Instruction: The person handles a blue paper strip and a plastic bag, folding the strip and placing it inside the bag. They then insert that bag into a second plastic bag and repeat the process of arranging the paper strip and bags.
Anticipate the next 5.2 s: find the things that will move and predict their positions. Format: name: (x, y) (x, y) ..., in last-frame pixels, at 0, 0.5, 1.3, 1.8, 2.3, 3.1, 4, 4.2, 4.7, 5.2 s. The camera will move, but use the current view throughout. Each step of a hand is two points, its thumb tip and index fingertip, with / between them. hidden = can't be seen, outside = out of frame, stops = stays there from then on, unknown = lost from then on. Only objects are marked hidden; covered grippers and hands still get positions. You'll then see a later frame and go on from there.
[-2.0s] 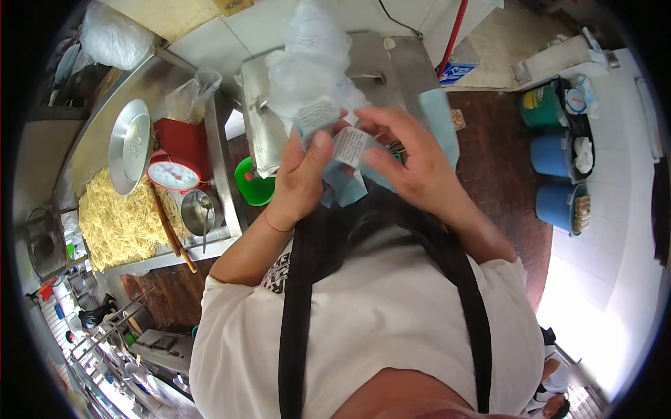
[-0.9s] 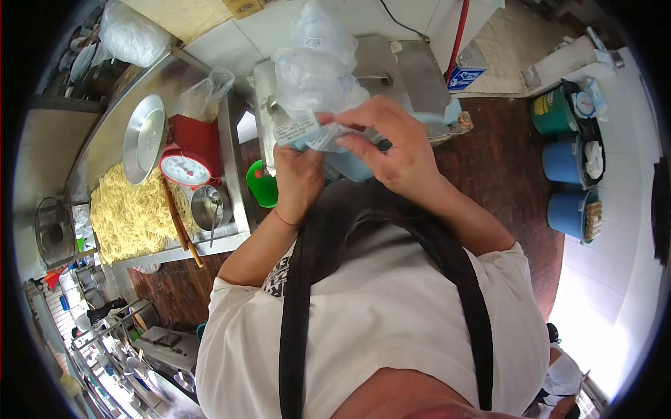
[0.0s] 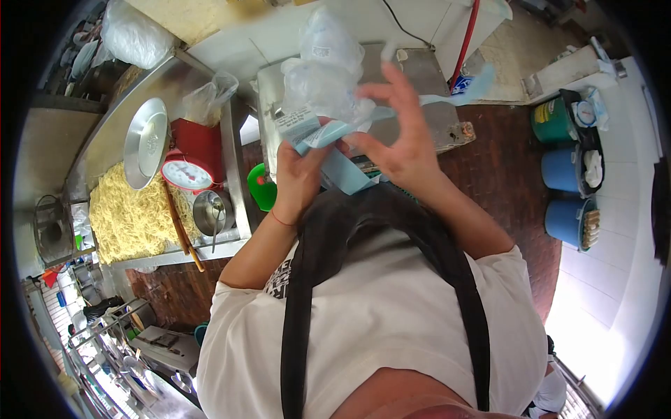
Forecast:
blue paper label strip: (335, 162) (289, 140) (307, 146) (342, 132) (338, 135) (338, 134) (332, 154) (334, 158) (315, 152) (329, 152)
clear plastic bag with blue print: (323, 92) (323, 92) (323, 92) (323, 92) (323, 92) (323, 92) (342, 89) (358, 75) (467, 151) (381, 157)
white printed sticker: (333, 131) (361, 92) (391, 52) (369, 105) hidden hidden hidden hidden hidden hidden
left hand: (335, 139)/(336, 120) (253, 118)/(255, 105) (286, 114)/(275, 104) (314, 90)/(311, 91) (314, 94)/(311, 94) (309, 99)/(304, 96) (310, 113)/(318, 113) (310, 117)/(314, 120) (293, 113)/(290, 110) (334, 126)/(324, 112)
right hand: (359, 130)/(389, 66) (352, 132)/(385, 75) (388, 79)/(395, 60) (387, 98)/(375, 100) (361, 96)/(379, 79) (366, 95)/(377, 78) (380, 78)/(378, 79) (424, 50)/(420, 47) (454, 98)/(442, 77) (360, 123)/(358, 90)

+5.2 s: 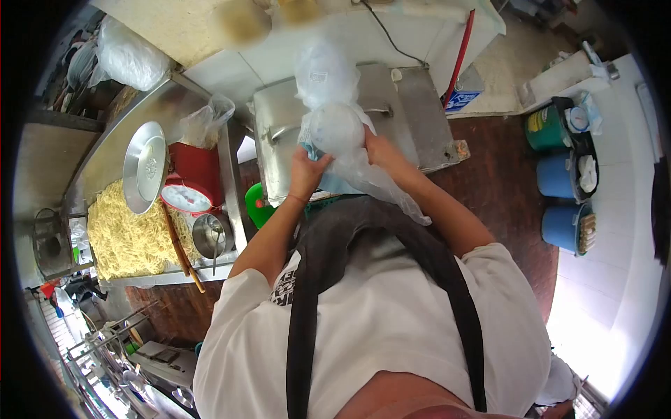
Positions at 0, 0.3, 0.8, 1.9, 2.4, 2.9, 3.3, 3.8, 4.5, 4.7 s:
blue paper label strip: (327, 180) (308, 184) (293, 184) (286, 104) (315, 123) (317, 128) (322, 123) (323, 121) (316, 118) (278, 124)
clear plastic bag with blue print: (377, 183) (415, 175) (266, 105) (325, 34) (323, 55) (330, 57) (326, 56) (327, 69) (322, 56) (301, 41)
left hand: (331, 154)/(321, 140) (294, 152)/(285, 144) (304, 127)/(321, 125) (268, 32)/(280, 32) (295, 65)/(302, 64) (308, 84)/(308, 85) (310, 79)/(310, 77) (298, 93)/(298, 96) (304, 98)/(297, 93) (264, 89)/(254, 76)
right hand: (356, 150)/(354, 117) (408, 128)/(398, 117) (345, 55)/(360, 23) (367, 18)/(344, 19) (350, 58)/(350, 51) (341, 69)/(343, 65) (340, 76)/(343, 71) (346, 87)/(348, 76) (350, 86)/(349, 76) (379, 70)/(377, 55)

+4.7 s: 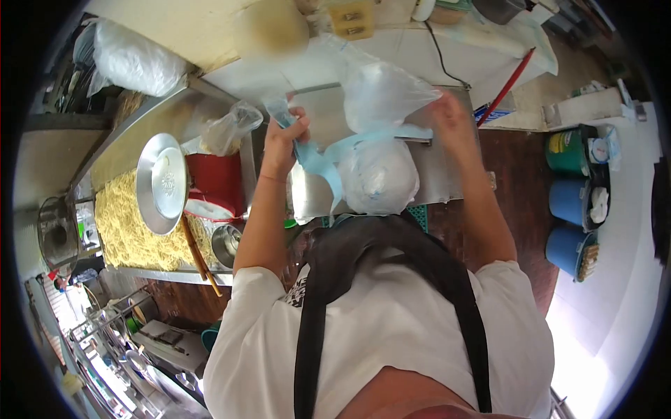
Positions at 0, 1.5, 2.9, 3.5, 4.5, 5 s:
blue paper label strip: (320, 162) (301, 224) (320, 220) (235, 243) (376, 171) (378, 144)
white printed sticker: hidden (283, 164) (297, 177) (396, 187) (445, 143) (421, 182)
left hand: (307, 121)/(292, 97) (264, 169)/(261, 154) (274, 158)/(306, 136) (169, 219)/(172, 173) (374, 175)/(380, 157) (384, 149)/(384, 142)
right hand: (434, 111)/(434, 92) (290, 194)/(291, 157) (311, 186)/(302, 174) (426, 208)/(413, 183) (434, 171)/(452, 150) (439, 181)/(429, 178)

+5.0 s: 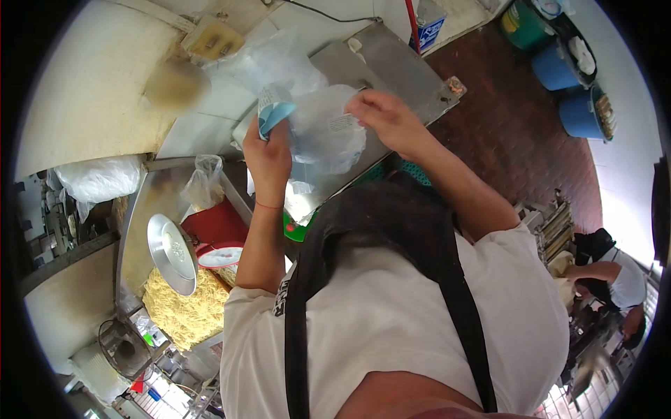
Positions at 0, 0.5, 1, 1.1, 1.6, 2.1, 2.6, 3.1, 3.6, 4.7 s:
blue paper label strip: (277, 117) (301, 164) (306, 163) (307, 162) (299, 162) (284, 173) (323, 182) (333, 179) (330, 183) (349, 169)
clear plastic bag with blue print: (327, 131) (327, 131) (327, 131) (327, 131) (327, 131) (308, 117) (312, 115) (313, 85) (328, 79) (276, 133)
white printed sticker: (342, 122) (325, 119) (322, 121) (323, 122) (323, 122) (313, 103) (315, 106) (344, 54) hidden hidden
left hand: (283, 118)/(283, 113) (280, 115)/(281, 117) (281, 114)/(281, 116) (278, 114)/(279, 116) (263, 131)/(259, 115) (234, 131)/(237, 120) (289, 155)/(297, 154) (291, 155)/(295, 153) (310, 161)/(301, 149) (235, 112)/(249, 95)
right hand: (352, 109)/(348, 114) (323, 109)/(329, 93) (315, 128)/(333, 68) (315, 141)/(329, 79) (340, 102)/(339, 80) (329, 71)/(328, 64) (335, 87)/(337, 82) (366, 37)/(358, 48) (386, 13)/(370, 14) (311, 48)/(286, 74)

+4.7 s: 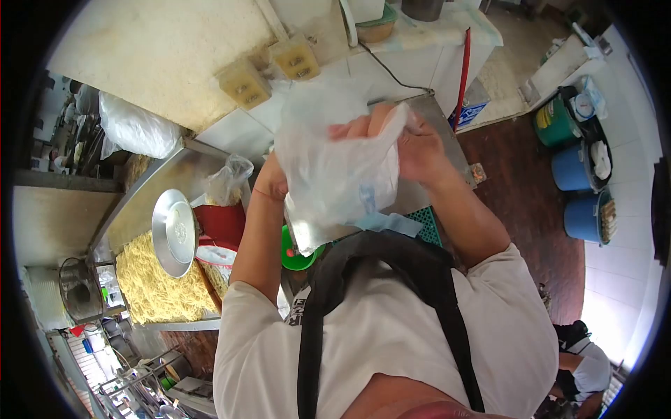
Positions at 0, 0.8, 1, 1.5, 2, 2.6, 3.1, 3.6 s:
blue paper label strip: (380, 222) (313, 165) (321, 161) (331, 149) (337, 170) (311, 176) (311, 170) (319, 143)
clear plastic bag with blue print: (338, 173) (349, 83) (377, 79) (337, 65) (331, 98) (344, 101) (335, 101) (330, 99)
white printed sticker: hidden hidden (375, 129) (318, 49) (323, 103) (335, 104) (337, 95) (332, 96)
left hand: (303, 138)/(318, 128) (264, 93)/(273, 94) (277, 85)/(283, 86) (290, 102)/(294, 103) (308, 125)/(308, 125) (323, 138)/(324, 140) (318, 134)/(317, 128) (309, 131)/(303, 119)
right hand: (405, 127)/(377, 136) (462, 59)/(398, 55) (428, 61)/(374, 54) (346, 76)/(333, 76) (340, 97)/(336, 90) (348, 110)/(350, 101) (353, 130)/(346, 116) (353, 120)/(363, 77)

